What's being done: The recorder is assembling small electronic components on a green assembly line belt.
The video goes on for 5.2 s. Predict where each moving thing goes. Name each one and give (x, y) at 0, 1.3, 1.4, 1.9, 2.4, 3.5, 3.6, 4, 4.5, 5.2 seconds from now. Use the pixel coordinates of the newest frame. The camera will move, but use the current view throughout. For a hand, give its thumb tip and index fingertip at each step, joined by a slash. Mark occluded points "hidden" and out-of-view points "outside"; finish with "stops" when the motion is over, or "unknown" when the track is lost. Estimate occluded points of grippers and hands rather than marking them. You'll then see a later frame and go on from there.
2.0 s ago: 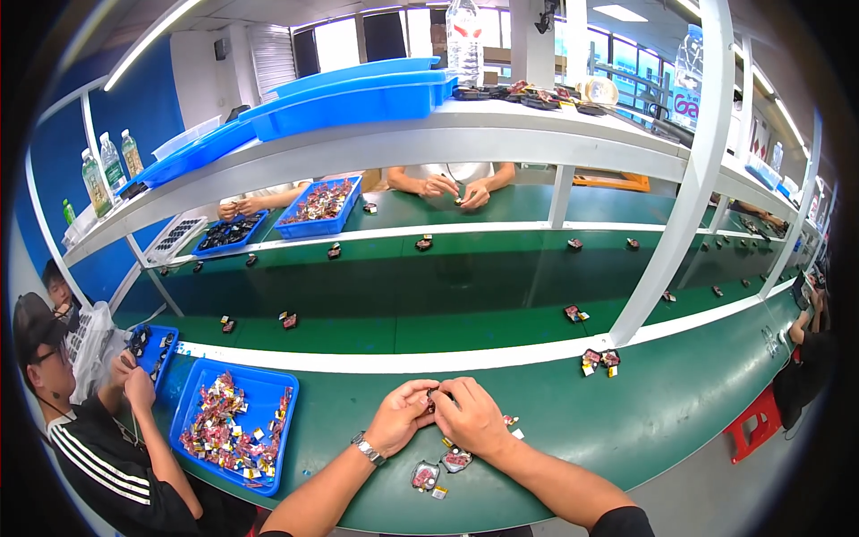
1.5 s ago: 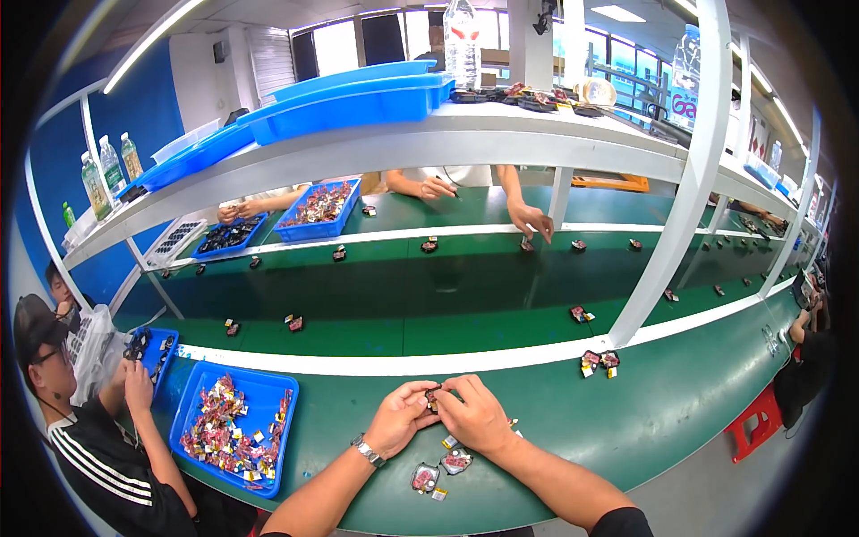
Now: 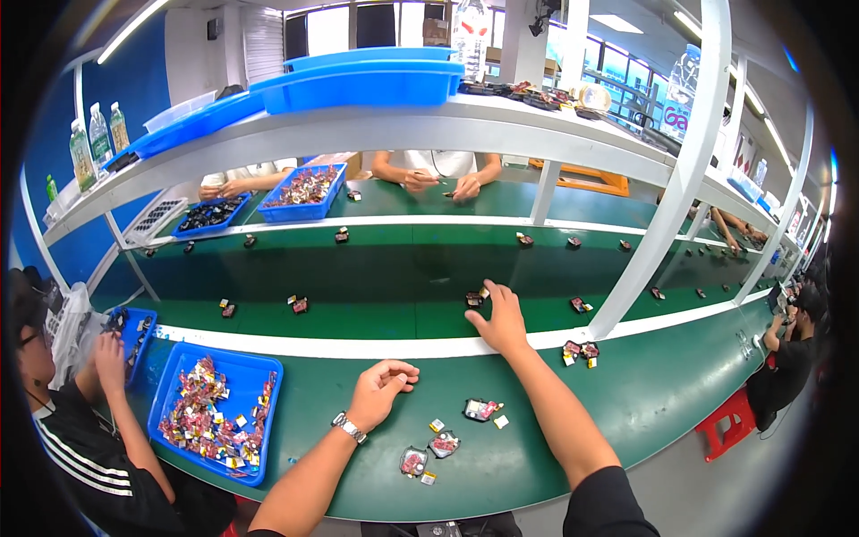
small black electronic module with red wiring: (474, 298) (603, 284) stops
small black electronic module with red wiring: (479, 409) (429, 387) (427, 393) (426, 386) stops
left hand: (404, 375)/(413, 371) (420, 388)/(427, 372) (419, 389)/(426, 372) (416, 388)/(423, 371) (418, 391)/(425, 374) (418, 396)/(426, 374) (421, 398)/(428, 375) (422, 396)/(428, 377) (418, 389)/(425, 377) (414, 389)/(418, 377)
right hand: (473, 319)/(485, 294) (436, 400)/(431, 372) (436, 407)/(423, 382) (447, 389)/(432, 374) (439, 396)/(430, 386) (433, 400)/(429, 393) (433, 399)/(430, 393) (435, 403)/(431, 397) (430, 399)/(427, 389) (428, 398)/(425, 388)

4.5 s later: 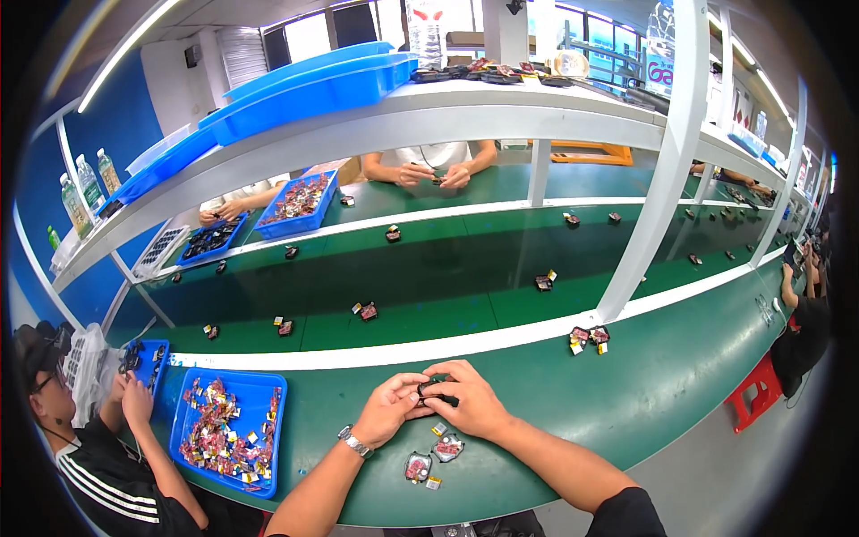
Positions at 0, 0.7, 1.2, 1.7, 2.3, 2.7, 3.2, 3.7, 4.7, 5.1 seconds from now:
small black electronic module with red wiring: (428, 392) (428, 388) (430, 388) (433, 389) (425, 387) (425, 385) (419, 389) (420, 389) (487, 319) (509, 295)
small black electronic module with red wiring: (368, 311) (368, 311) (368, 311) (368, 311) (368, 311) (368, 311) (368, 311) (368, 311) (368, 311) (453, 305)
left hand: (418, 393)/(425, 379) (415, 393)/(418, 380) (414, 396)/(420, 380) (415, 394)/(420, 380) (411, 390)/(416, 377) (413, 390)/(418, 377) (414, 388)/(419, 375) (414, 388)/(419, 375) (396, 380)/(398, 367) (393, 376)/(397, 367)
right hand: (431, 402)/(426, 393) (428, 402)/(423, 392) (427, 404)/(419, 394) (430, 402)/(425, 393) (430, 400)/(425, 388) (428, 400)/(422, 389) (433, 396)/(428, 388) (432, 393)/(430, 388) (457, 306)/(474, 287) (437, 311)/(450, 294)

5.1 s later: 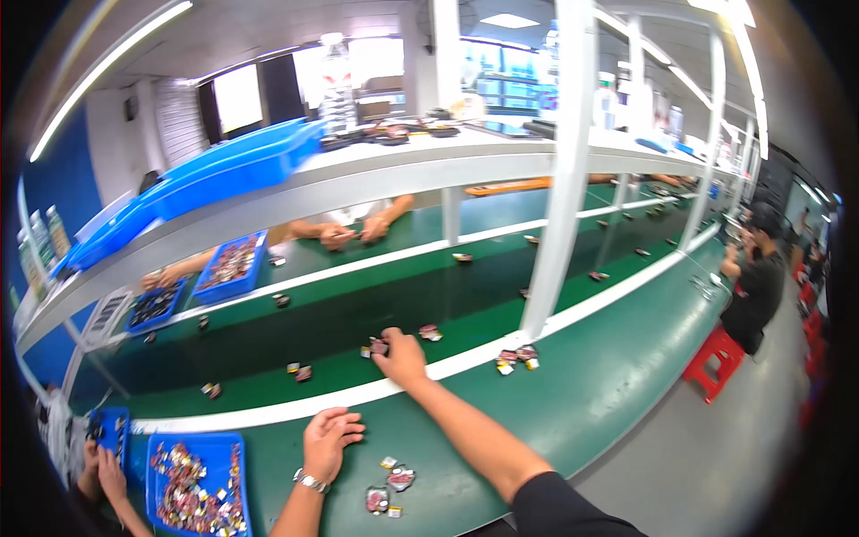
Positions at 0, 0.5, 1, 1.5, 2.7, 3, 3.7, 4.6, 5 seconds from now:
small black electronic module with red wiring: (378, 346) (267, 436) (287, 422) (304, 421) (326, 406) (332, 404) (321, 411) (324, 418) (329, 415)
left hand: (342, 419)/(344, 411) (359, 423)/(373, 413) (363, 425)/(370, 413) (369, 435)/(372, 415) (360, 429)/(365, 418) (357, 429)/(361, 419) (356, 426)/(360, 413) (360, 426)/(363, 414) (356, 423)/(358, 408)
right hand: (375, 356)/(385, 337) (382, 433)/(361, 410) (382, 438)/(376, 431) (380, 441)/(375, 434) (371, 436)/(364, 429) (373, 437)/(364, 427) (372, 433)/(368, 424) (375, 430)/(370, 422) (367, 431)/(364, 414)

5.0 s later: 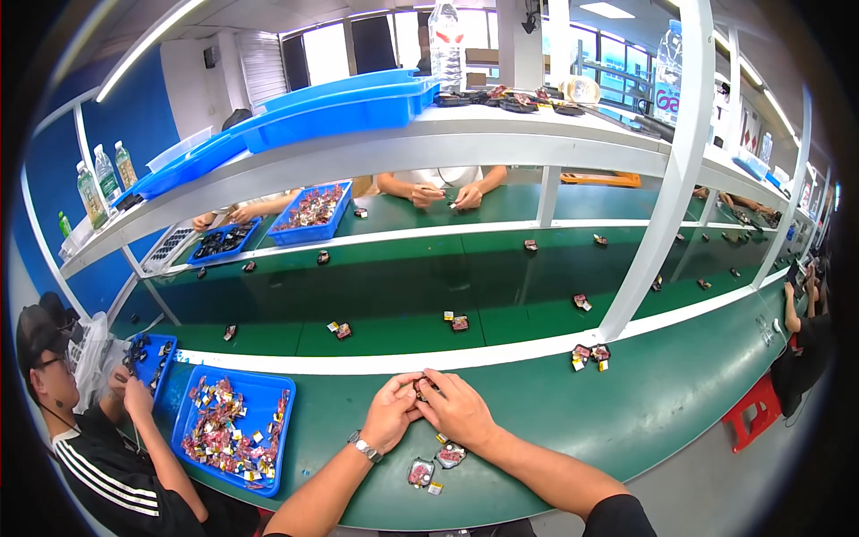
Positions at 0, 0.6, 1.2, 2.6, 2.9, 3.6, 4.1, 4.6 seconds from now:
small black electronic module with red wiring: (423, 391) (473, 356) (525, 316) stops
small black electronic module with red wiring: (459, 324) (459, 324) (428, 407) (432, 396) (428, 399) (429, 399) (428, 393) (433, 392)
left hand: (414, 391)/(419, 377) (412, 389)/(422, 377) (421, 393)/(438, 394) (429, 405)/(435, 384) (422, 404)/(428, 387) (419, 399)/(428, 387) (417, 400)/(422, 389) (415, 399)/(420, 386)
right hand: (424, 402)/(425, 384) (474, 323)/(492, 309) (445, 413)/(432, 377) (438, 403)/(437, 396) (434, 411)/(432, 405) (429, 407)/(426, 397) stops

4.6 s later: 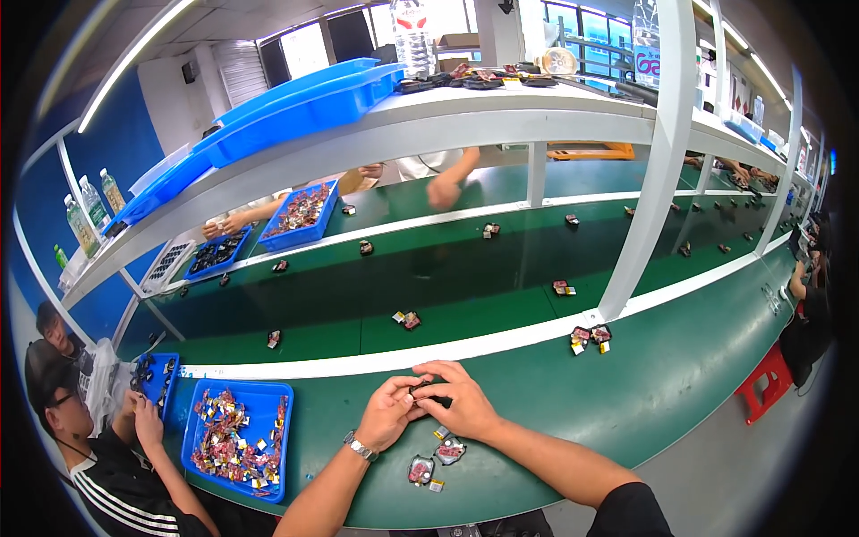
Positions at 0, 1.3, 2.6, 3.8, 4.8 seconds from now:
small black electronic module with red wiring: (421, 389) (409, 395) (517, 276) stops
small black electronic module with red wiring: (411, 320) (411, 320) (404, 398) (389, 359) (403, 372)
left hand: (411, 395)/(416, 381) (416, 391)/(421, 378) (406, 379)/(423, 375) (419, 394)/(426, 375) (419, 396)/(426, 379)
right hand: (421, 404)/(416, 395) (430, 396)/(424, 388) (440, 391)/(434, 358) (434, 389)/(429, 376) (437, 399)/(432, 389)

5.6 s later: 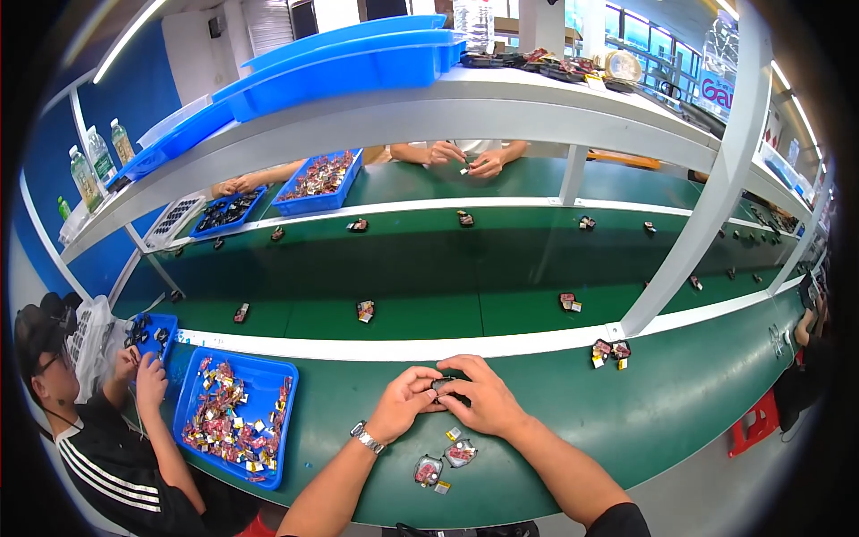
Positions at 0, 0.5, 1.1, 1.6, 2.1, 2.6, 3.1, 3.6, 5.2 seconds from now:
small black electronic module with red wiring: (440, 388) (442, 384) (441, 382) (439, 381) (440, 380) (437, 381) (435, 382) (429, 371) (511, 298)
small black electronic module with red wiring: (365, 311) (365, 311) (365, 311) (365, 311) (365, 311) (365, 311) (365, 311) (365, 311) (435, 401)
left hand: (433, 391)/(439, 376) (426, 384)/(433, 373) (426, 383)/(433, 371) (422, 383)/(426, 372) (424, 382)/(427, 370) (427, 381)/(432, 368) (429, 381)/(434, 368) (425, 374)/(426, 356) (432, 391)/(443, 372)
right hand: (446, 399)/(445, 391) (440, 396)/(437, 384) (441, 392)/(436, 382) (438, 396)/(430, 383) (439, 394)/(432, 383) (445, 390)/(442, 382) (447, 388)/(443, 377) (439, 376)/(439, 360) (458, 403)/(452, 389)

